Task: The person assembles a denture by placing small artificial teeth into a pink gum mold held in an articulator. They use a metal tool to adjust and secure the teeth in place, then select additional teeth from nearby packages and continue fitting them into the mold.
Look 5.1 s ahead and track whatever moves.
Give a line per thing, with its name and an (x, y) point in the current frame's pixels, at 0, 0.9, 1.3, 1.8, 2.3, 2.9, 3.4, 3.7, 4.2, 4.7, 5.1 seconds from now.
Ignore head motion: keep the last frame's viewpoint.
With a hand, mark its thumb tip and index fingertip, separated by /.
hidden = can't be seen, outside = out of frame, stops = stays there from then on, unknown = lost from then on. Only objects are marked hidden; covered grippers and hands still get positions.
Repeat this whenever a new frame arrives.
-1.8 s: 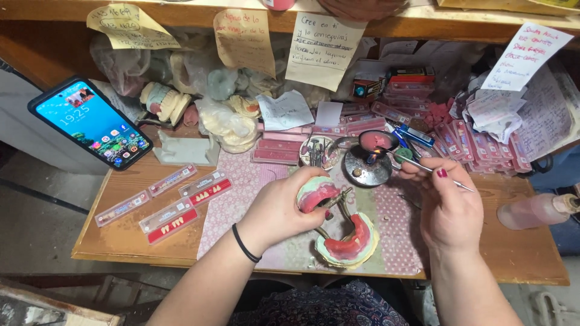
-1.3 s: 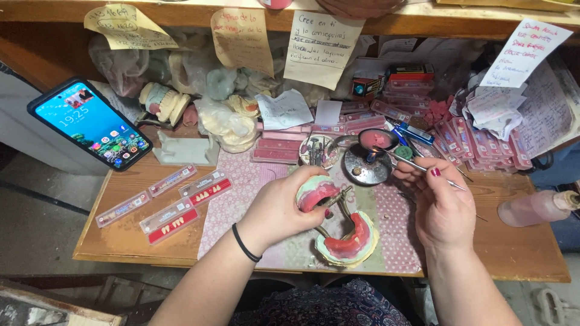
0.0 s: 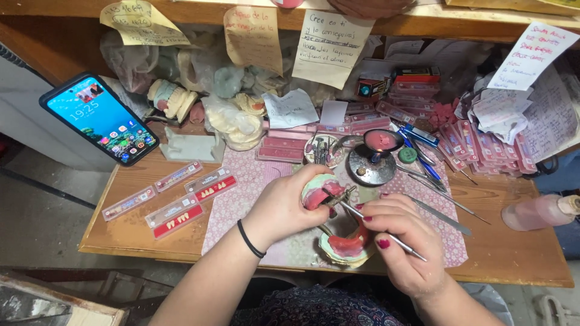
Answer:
slim metal wax carving tool: (382, 231) (374, 239) (447, 194) (460, 187) (422, 192) stops
left hand: (326, 210)/(330, 173) (329, 211)/(330, 173) (327, 209)/(330, 174) (318, 209)/(327, 174) (325, 211)/(345, 175) (331, 214)/(342, 179) stops
right hand: (382, 238)/(367, 223) (377, 253)/(362, 239) (441, 189)/(431, 177) (453, 206)/(444, 166) (415, 203)/(408, 198) (393, 217)/(390, 215) (354, 221)/(350, 214) (348, 219)/(349, 215) stops

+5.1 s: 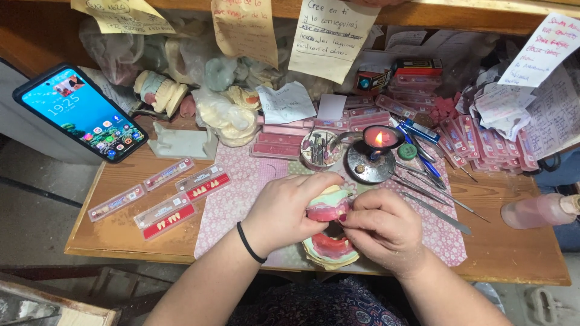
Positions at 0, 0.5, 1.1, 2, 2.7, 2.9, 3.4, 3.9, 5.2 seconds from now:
articulator with pink wax gum molds: (329, 226) (330, 227) (333, 227) (341, 239) (347, 237) stops
small ivory artificial tooth: (341, 216) (341, 216) (345, 215) (349, 241) stops
left hand: (327, 218)/(339, 183) (325, 220)/(341, 183) (333, 231)/(345, 184) (340, 248)/(360, 208) (345, 239)/(354, 199) (347, 239)/(355, 199) (350, 237)/(356, 199) (343, 238)/(353, 199) (338, 241)/(353, 198)
right hand: (344, 224)/(345, 219) (344, 223)/(346, 219) (364, 275)/(371, 202) (340, 265)/(365, 216) (347, 272)/(360, 246) stops

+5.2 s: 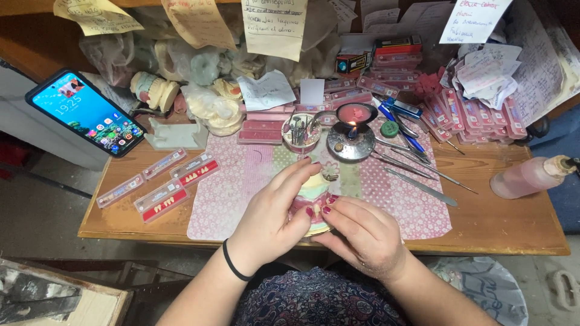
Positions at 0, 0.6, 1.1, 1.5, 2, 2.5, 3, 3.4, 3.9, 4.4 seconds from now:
small ivory artificial tooth: (317, 209) (317, 209) (316, 191) hidden hidden hidden hidden hidden hidden hidden
left hand: (304, 208)/(318, 168) (298, 203)/(318, 168) (303, 170)/(320, 162) (304, 161)/(324, 152) (304, 162)/(323, 154) stops
right hand: (315, 238)/(326, 212) (317, 238)/(327, 217) (337, 231)/(336, 215) (318, 196)/(319, 195) (315, 196)/(319, 194) stops

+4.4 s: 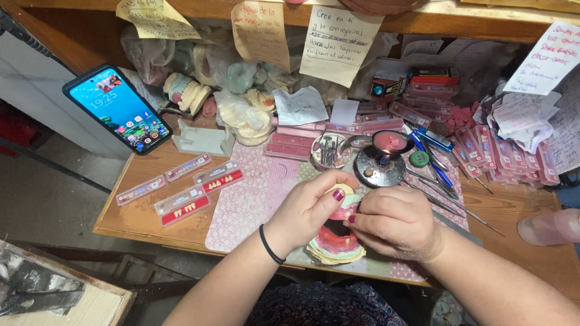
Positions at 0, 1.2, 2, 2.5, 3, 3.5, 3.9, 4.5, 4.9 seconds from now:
articulator with pink wax gum molds: (338, 225) (342, 241) (343, 240) (341, 230) (337, 225) (348, 225) stops
slim metal wax carving tool: (441, 204) (441, 204) (441, 204) (441, 207) (471, 217) (444, 186) (445, 185) (448, 174) (421, 212)
small ivory artificial tooth: hidden (350, 242) (348, 244) (347, 211) (342, 207) (346, 197) (338, 200) (338, 205) (339, 205)
left hand: (341, 190)/(357, 184) (346, 225)/(358, 207) (342, 228)/(355, 204) (333, 197)/(354, 187) (342, 217)/(356, 181) (346, 216)/(351, 178) (341, 213)/(341, 177) (335, 215)/(338, 182) (335, 216)/(338, 181)
right hand: (346, 223)/(351, 224) (351, 271)/(357, 252) (427, 228)/(434, 221) (454, 213)/(455, 211) (467, 220)/(451, 199) (436, 180)/(421, 169) (447, 184)/(434, 176) (444, 172)/(438, 170) (424, 211)/(413, 206)

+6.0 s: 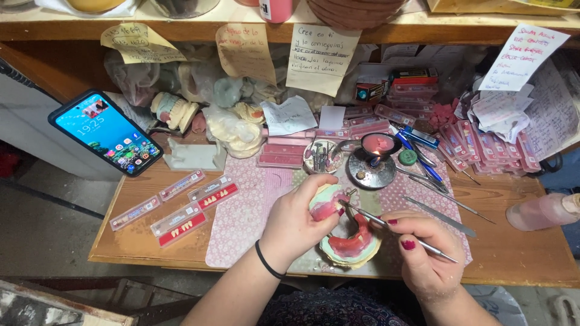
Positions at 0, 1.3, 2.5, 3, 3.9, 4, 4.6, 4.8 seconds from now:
articulator with pink wax gum molds: (343, 225) (332, 221) (332, 217) stops
slim metal wax carving tool: (399, 232) (449, 182) (401, 279) (400, 274) (383, 283) (380, 281) (388, 268) (400, 260)
small ivory artificial tooth: (338, 206) (334, 197) (335, 195) (335, 192) (332, 188) stops
left hand: (332, 218)/(334, 184) (330, 210)/(332, 174) (360, 273)/(346, 225) (360, 262)/(348, 226) (355, 256)/(347, 228) (354, 255)/(346, 228) (358, 261)/(346, 226) (359, 264)/(346, 227)
right hand: (406, 239)/(391, 227) (446, 181)/(437, 168) (377, 266)/(393, 272) (373, 261)/(392, 270) (360, 265)/(381, 276) (360, 267)/(380, 277) (366, 254)/(385, 267) (370, 242)/(390, 252)

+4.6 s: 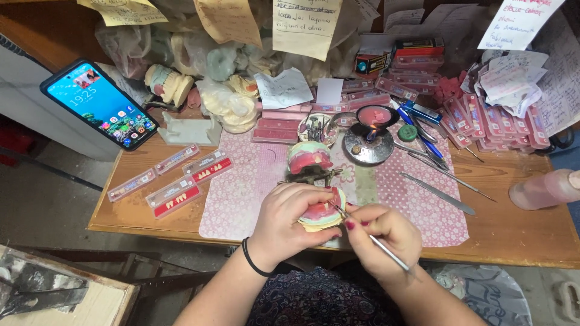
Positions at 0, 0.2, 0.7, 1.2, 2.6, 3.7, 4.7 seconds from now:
articulator with pink wax gum molds: (316, 185) (316, 186) (312, 185) (311, 185) (319, 184) (314, 184) (304, 174)
slim metal wax carving tool: (372, 238) (386, 232) (366, 211) (363, 207) (430, 98) (438, 166) (418, 152)
left hand: (342, 232)/(331, 197) (343, 235)/(331, 198) (335, 231)/(307, 205) (338, 231)/(317, 203) (336, 241)/(324, 201) (319, 228)/(337, 181) (330, 223)/(328, 176)
right hand: (350, 225)/(368, 238) (356, 214)/(375, 224) (336, 202)/(353, 202) (333, 200)/(344, 195) (404, 104)/(418, 91) (411, 154)/(409, 145) (427, 150)/(415, 152)

